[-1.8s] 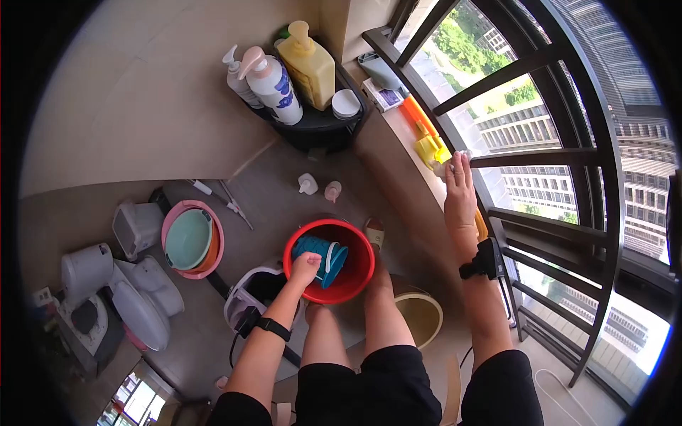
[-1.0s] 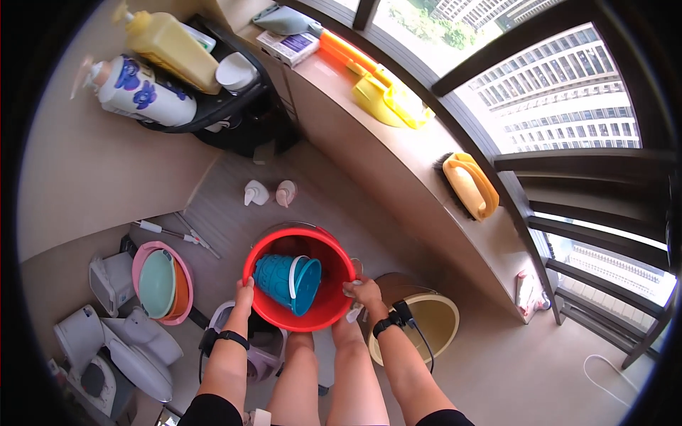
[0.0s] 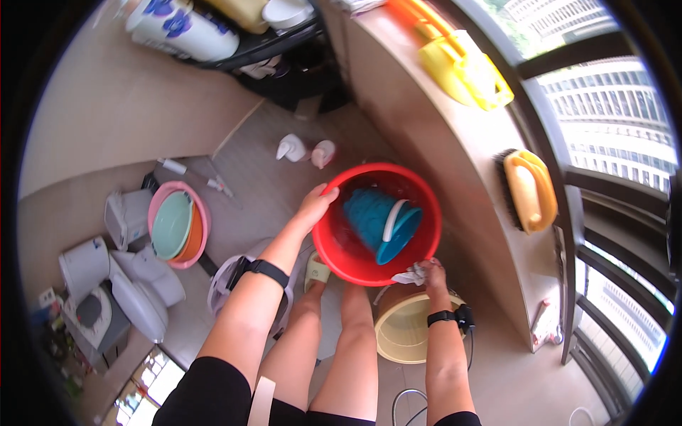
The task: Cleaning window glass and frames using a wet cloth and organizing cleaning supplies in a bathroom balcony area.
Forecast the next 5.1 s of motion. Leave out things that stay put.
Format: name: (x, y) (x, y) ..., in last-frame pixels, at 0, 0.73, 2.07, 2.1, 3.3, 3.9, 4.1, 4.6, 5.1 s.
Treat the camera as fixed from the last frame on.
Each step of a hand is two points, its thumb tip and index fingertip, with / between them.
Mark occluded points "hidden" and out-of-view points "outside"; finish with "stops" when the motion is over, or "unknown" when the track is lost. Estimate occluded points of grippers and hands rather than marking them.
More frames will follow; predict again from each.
lavender mop bucket: (247, 293) (260, 295) (257, 245) (257, 241) (268, 209) (261, 209) (258, 221) (268, 253) (302, 306)
white cleaning cloth: (411, 275) (378, 317) (301, 232) (302, 227) hidden (299, 237) (298, 259) (297, 303) (297, 335)
left hand: (333, 188)/(330, 185) (241, 317)/(225, 311) (257, 291)/(265, 291) (259, 287)/(267, 287) (234, 243)/(217, 226) (225, 244)/(225, 230) (220, 252)/(223, 237) (217, 252)/(224, 232) (264, 294)/(270, 262)
right hand: (421, 263)/(423, 259) (368, 309)/(369, 300) (287, 219)/(290, 205) (288, 212)/(290, 198) (315, 210)/(331, 200) (306, 220)/(314, 218) (298, 230)/(307, 227) (295, 287)/(301, 286) (306, 333)/(309, 330)

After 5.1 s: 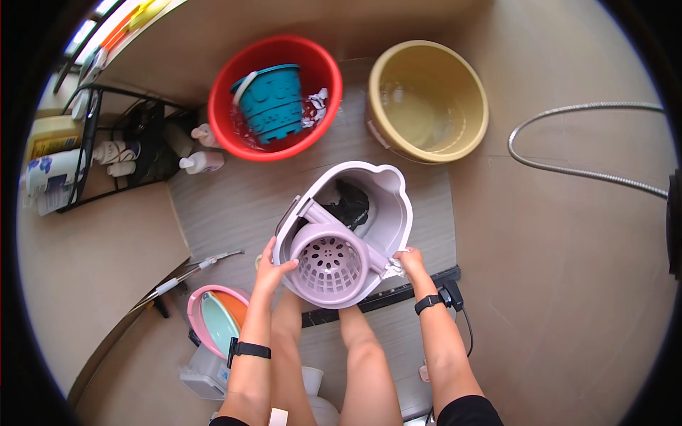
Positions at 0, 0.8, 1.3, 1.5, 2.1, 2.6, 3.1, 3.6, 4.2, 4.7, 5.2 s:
lavender mop bucket: (343, 234) (435, 232) stops
white cleaning cloth: (392, 268) (442, 300) hidden hidden hidden hidden hidden hidden hidden hidden hidden
left hand: (297, 264)/(275, 240) (381, 252)/(379, 230) (213, 350)/(213, 344) (189, 386)/(190, 379) outside unknown
right hand: (394, 256)/(395, 252) (448, 290)/(455, 285) (411, 356)/(416, 352) (415, 341)/(422, 332) (432, 301)/(441, 289) unknown

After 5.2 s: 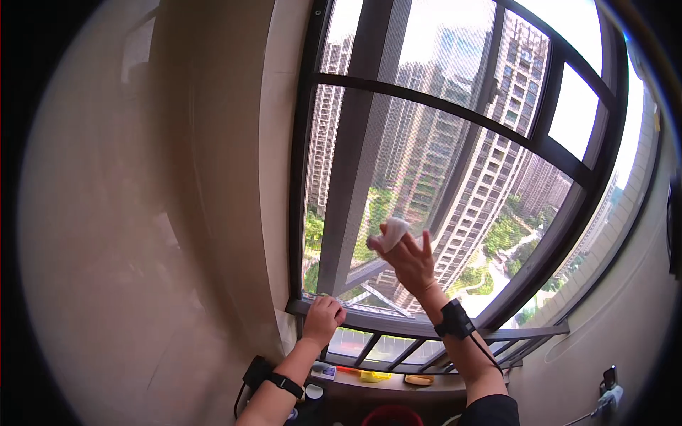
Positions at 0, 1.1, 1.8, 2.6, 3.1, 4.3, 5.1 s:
white cleaning cloth: (390, 233) outside outside hidden hidden hidden hidden
left hand: (343, 312)/(338, 311) (455, 395)/(458, 391) outside unknown
right hand: (393, 245)/(373, 235) outside outside unknown

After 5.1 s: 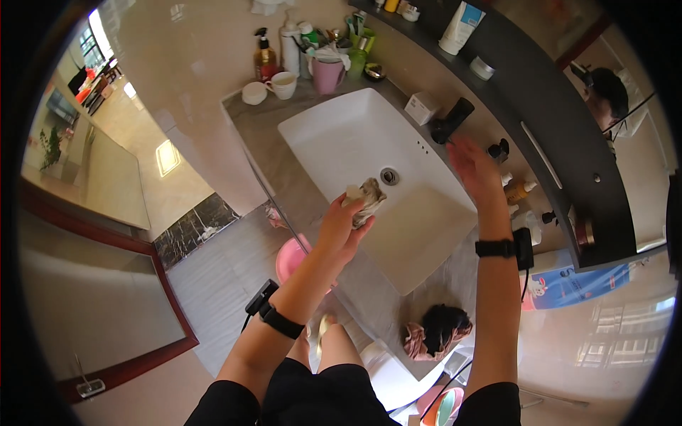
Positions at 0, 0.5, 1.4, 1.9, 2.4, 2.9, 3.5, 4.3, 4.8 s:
white cleaning cloth: (364, 199) (402, 169) (415, 164) (398, 159) (389, 157) (409, 176) (401, 159) (402, 166) (392, 163)
left hand: (362, 203)/(356, 194) (400, 160)/(399, 160) (410, 149)/(413, 146) (385, 151)/(393, 152) (395, 150)/(401, 148) (404, 160)/(412, 161) (401, 146)/(401, 155) (399, 157)/(403, 151) (403, 155)/(410, 144)
right hand: (465, 148)/(461, 138) (454, 138)/(454, 126) (413, 151)/(408, 147) (417, 155)/(411, 152) (391, 159)/(400, 148) (409, 158)/(406, 158) (414, 153)/(413, 158) (407, 151)/(409, 150) (391, 160)/(392, 154)

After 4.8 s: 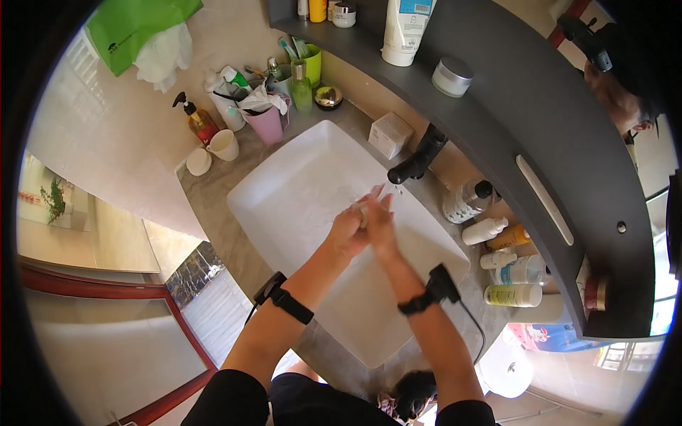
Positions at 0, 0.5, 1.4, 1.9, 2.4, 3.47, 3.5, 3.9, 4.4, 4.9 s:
white cleaning cloth: (363, 214) (373, 219) (368, 211) (358, 205) (385, 208) (386, 249) (386, 250) (387, 258) (387, 407) outside
left hand: (371, 208)/(380, 191) (362, 219)/(372, 194) (356, 194)/(373, 202) (365, 211)/(377, 201) (375, 193)/(390, 191) (384, 219)/(383, 227) (387, 222)/(379, 229) (347, 244)/(343, 227) (334, 316)/(353, 293) outside
right hand: (364, 207)/(368, 195) (393, 215)/(392, 208) (368, 215)/(374, 214) (354, 220)/(358, 205) (445, 173)/(450, 141) (393, 227)/(381, 224) (393, 227)/(383, 223) (393, 233)/(386, 233) (348, 307)/(357, 297) outside

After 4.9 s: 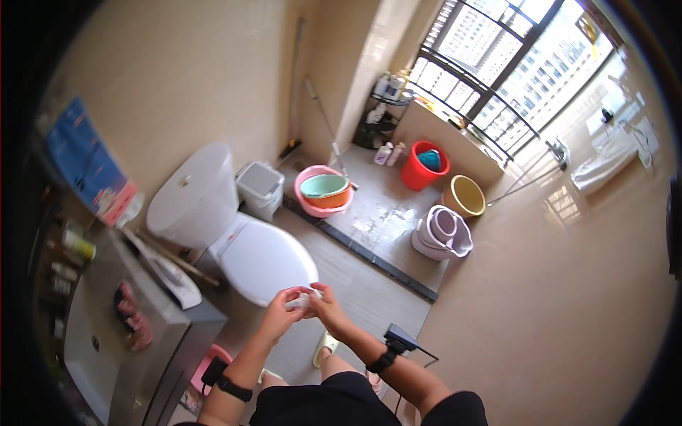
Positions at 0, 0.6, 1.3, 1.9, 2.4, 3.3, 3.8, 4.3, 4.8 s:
white cleaning cloth: (302, 301) (434, 199) (432, 123) (438, 102) (439, 88) (486, 74) (491, 37) (458, 46) (459, 51)
left hand: (305, 308)/(298, 289) (429, 192)/(426, 188) (427, 114)/(426, 115) (429, 92)/(426, 92) (432, 83)/(431, 82) (409, 63)/(399, 65) (460, 30)/(461, 29) (458, 40)/(456, 40) (455, 40)/(454, 41)
right hand: (308, 294)/(308, 287) (452, 203)/(446, 201) (439, 131)/(442, 130) (443, 103)/(443, 103) (445, 91)/(444, 93) (495, 74)/(494, 76) (488, 33)/(490, 34) (469, 44)/(467, 46) (472, 52)/(472, 55)

